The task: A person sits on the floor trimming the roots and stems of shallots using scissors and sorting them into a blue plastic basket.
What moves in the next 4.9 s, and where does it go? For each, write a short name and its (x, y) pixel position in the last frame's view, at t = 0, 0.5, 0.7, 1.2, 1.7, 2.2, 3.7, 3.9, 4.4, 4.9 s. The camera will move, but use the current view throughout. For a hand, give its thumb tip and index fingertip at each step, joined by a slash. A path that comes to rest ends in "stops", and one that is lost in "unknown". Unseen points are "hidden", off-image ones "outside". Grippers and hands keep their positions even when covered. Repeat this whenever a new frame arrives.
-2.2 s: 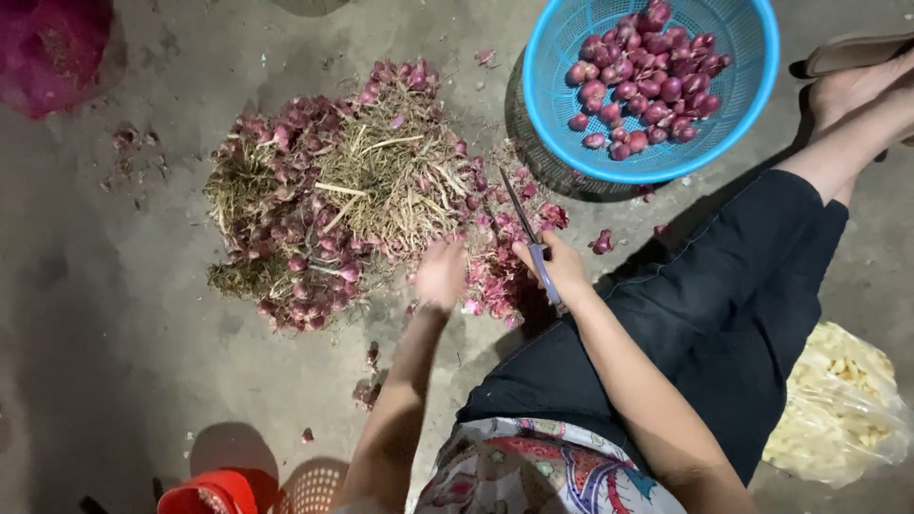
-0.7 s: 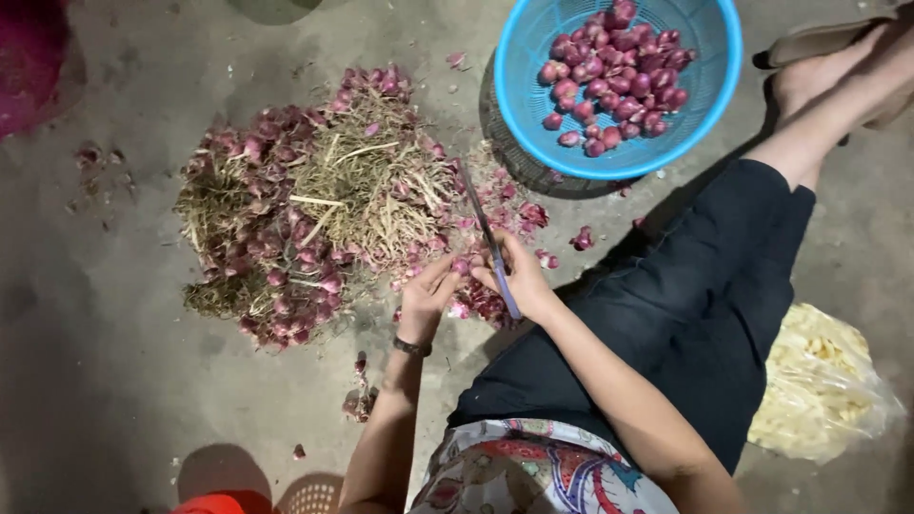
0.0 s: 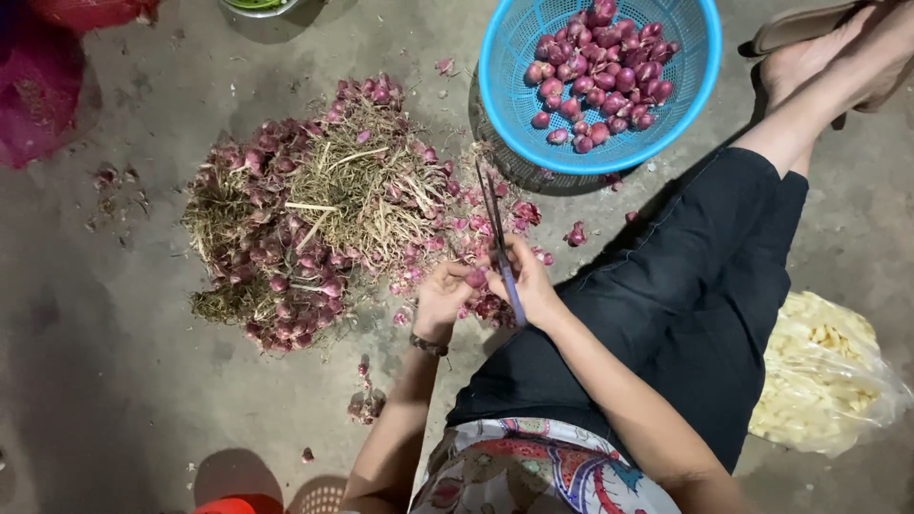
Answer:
purple-handled scissors: (501, 254) (488, 261) (489, 261) (475, 265) (480, 274) (492, 263) (529, 243) (514, 244) (469, 287) (448, 291)
small purple shallot: (474, 277) (470, 272) (470, 274) (427, 251) (428, 251) hidden hidden hidden hidden hidden
left hand: (476, 277)/(469, 267) (467, 278)/(468, 258) (469, 281)/(467, 264) (427, 252)/(420, 240) (427, 255)/(424, 248) (372, 409)/(366, 412) (439, 234)/(423, 235) (435, 250)/(424, 247) (405, 289)/(402, 281) (411, 298)/(405, 287)
right hand: (482, 277)/(488, 245) (479, 288)/(482, 251) (479, 284)/(480, 255) (475, 293)/(481, 261) (478, 298)/(482, 272) (481, 278)/(499, 261) (510, 243)/(525, 249) (499, 256)/(511, 248) (470, 306)/(476, 286) (449, 303)/(452, 288)

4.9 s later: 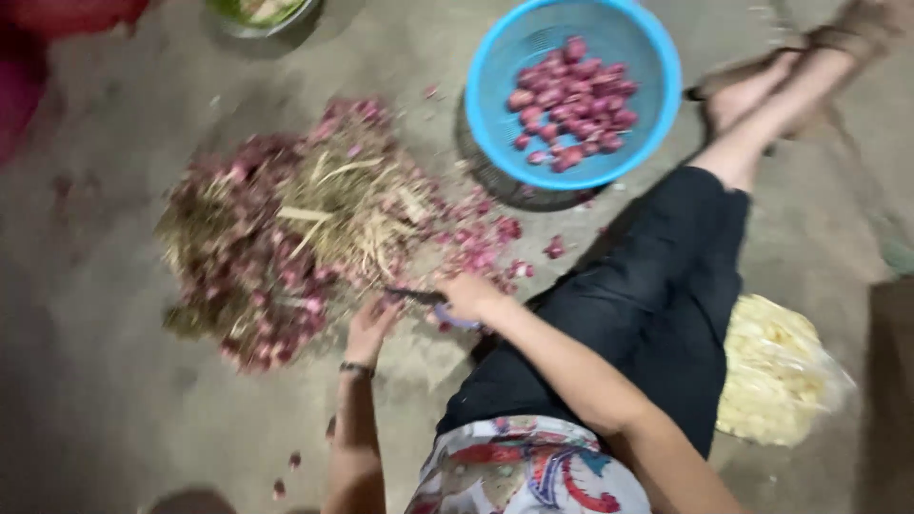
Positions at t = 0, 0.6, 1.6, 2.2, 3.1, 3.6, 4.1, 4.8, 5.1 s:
purple-handled scissors: (434, 298) (494, 273) (496, 265) (474, 281) (506, 264) (515, 269) (525, 259) (505, 268) (503, 267)
small purple shallot: (386, 300) (467, 277) (482, 281) (481, 280) (481, 278) (485, 279) (492, 282) (477, 280) (479, 281)
left hand: (395, 307)/(388, 297) (466, 293)/(465, 273) (478, 284)/(482, 280) (469, 294)/(468, 293) (478, 285)/(473, 271) (476, 287)/(474, 272) stops
right hand: (436, 310)/(437, 296) (468, 292)/(481, 251) (483, 283)/(494, 252) (487, 287)/(476, 259) (492, 283)/(506, 249) (494, 278)/(506, 248) (501, 279)/(508, 248) (486, 289)/(496, 256) (487, 291)/(495, 261)

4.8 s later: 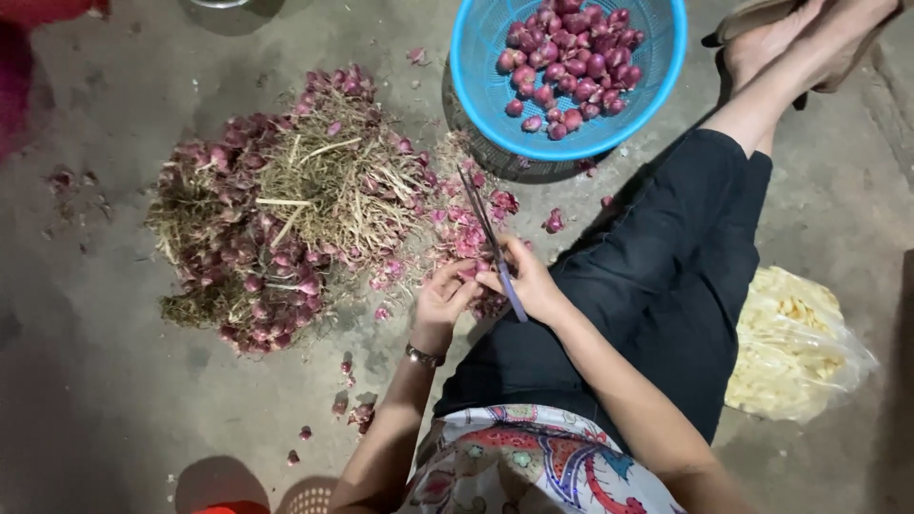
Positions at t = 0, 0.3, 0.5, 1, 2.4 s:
purple-handled scissors: (498, 257) (497, 255) (494, 257) (472, 266) (505, 236)
small purple shallot: (470, 271) (473, 271) (470, 272) (413, 247) hidden
left hand: (476, 283)/(471, 260) (470, 283)/(467, 265) (475, 284)/(466, 263) (417, 259)/(415, 247) (410, 175)/(412, 159)
right hand: (480, 280)/(489, 245) (481, 282)/(489, 249) (484, 282)/(487, 249) (471, 295)/(478, 254) (489, 245)/(504, 246)

